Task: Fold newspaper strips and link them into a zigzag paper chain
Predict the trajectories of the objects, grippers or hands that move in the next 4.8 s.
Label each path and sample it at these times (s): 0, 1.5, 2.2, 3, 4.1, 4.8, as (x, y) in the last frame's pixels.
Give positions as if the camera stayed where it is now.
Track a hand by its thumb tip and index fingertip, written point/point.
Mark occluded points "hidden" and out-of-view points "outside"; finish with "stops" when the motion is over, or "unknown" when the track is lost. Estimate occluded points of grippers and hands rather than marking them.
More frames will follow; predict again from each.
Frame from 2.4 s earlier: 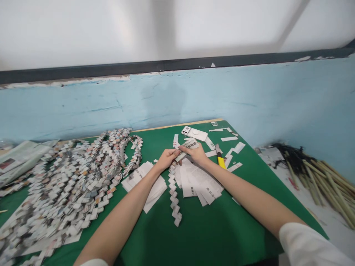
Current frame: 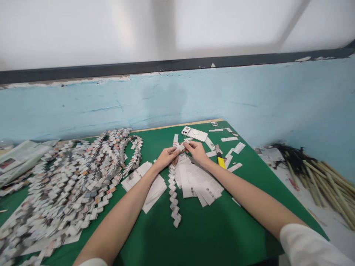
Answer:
left hand: (181, 150)/(182, 154) (178, 147)/(180, 152) (175, 148)/(177, 149) (182, 153)/(182, 155) stops
right hand: (184, 143)/(185, 150) (189, 138)/(187, 142) (192, 141)/(190, 141) (183, 143)/(182, 146) (180, 147)/(180, 151) (183, 143)/(182, 149)

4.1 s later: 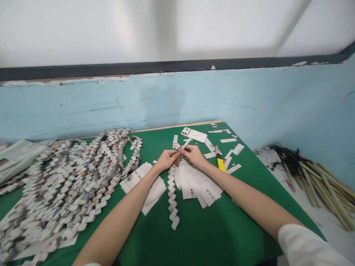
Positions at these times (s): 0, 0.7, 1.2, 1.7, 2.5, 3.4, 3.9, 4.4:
folded newspaper strip: (184, 146) (185, 145) (180, 150) (179, 149) (181, 148) (177, 148) stops
left hand: (182, 152)/(181, 159) (182, 151)/(182, 158) (180, 152)/(183, 156) (180, 151)/(183, 157) (181, 151)/(179, 160) (175, 144)/(174, 152) stops
right hand: (180, 148)/(180, 152) (183, 144)/(181, 149) (184, 149)/(177, 143) (184, 152)/(175, 145) (182, 146)/(186, 155) (178, 154)/(182, 162) stops

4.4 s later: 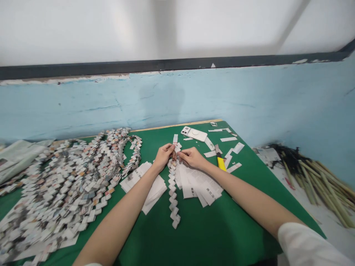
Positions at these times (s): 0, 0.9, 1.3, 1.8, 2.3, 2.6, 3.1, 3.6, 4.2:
right hand: (178, 152)/(182, 162) (182, 146)/(182, 147) (183, 148)/(181, 149) (181, 150)/(179, 151) (179, 150)/(180, 152) (179, 150)/(180, 153) (179, 150)/(180, 153) (178, 151)/(181, 152) (179, 152)/(179, 157)

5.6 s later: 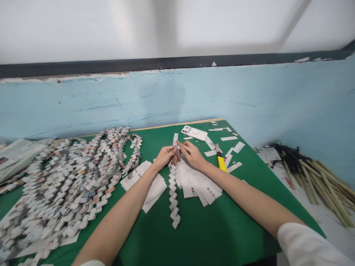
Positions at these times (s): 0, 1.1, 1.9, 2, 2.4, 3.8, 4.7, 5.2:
left hand: (179, 148)/(180, 156) (181, 149)/(183, 152) (182, 150)/(182, 153) (183, 150)/(182, 154) (182, 150)/(182, 153) (181, 149)/(183, 152) (180, 149)/(181, 145) (181, 154)/(180, 148)
right hand: (182, 148)/(175, 142) (182, 146)/(181, 150) (182, 144)/(183, 151) (182, 143)/(183, 150) (182, 144)/(183, 150) (182, 148)/(178, 146) (181, 148)/(177, 146) (178, 153)/(181, 159)

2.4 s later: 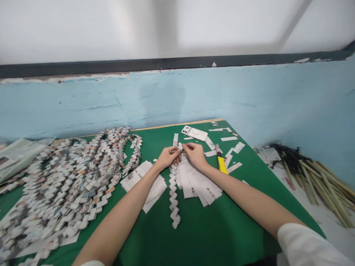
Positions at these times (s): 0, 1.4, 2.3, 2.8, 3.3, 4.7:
short zigzag paper chain: (173, 189) (174, 189) (173, 189) (174, 189) (173, 189) (165, 182)
left hand: (182, 150)/(182, 154) (182, 149)/(184, 152) (180, 149)/(182, 146) (181, 154)/(180, 148) (180, 152)/(178, 147) (171, 145)/(167, 139)
right hand: (182, 144)/(183, 150) (183, 148)/(178, 146) (181, 149)/(177, 146) (178, 153)/(181, 159) (178, 155)/(181, 160) (183, 143)/(184, 145)

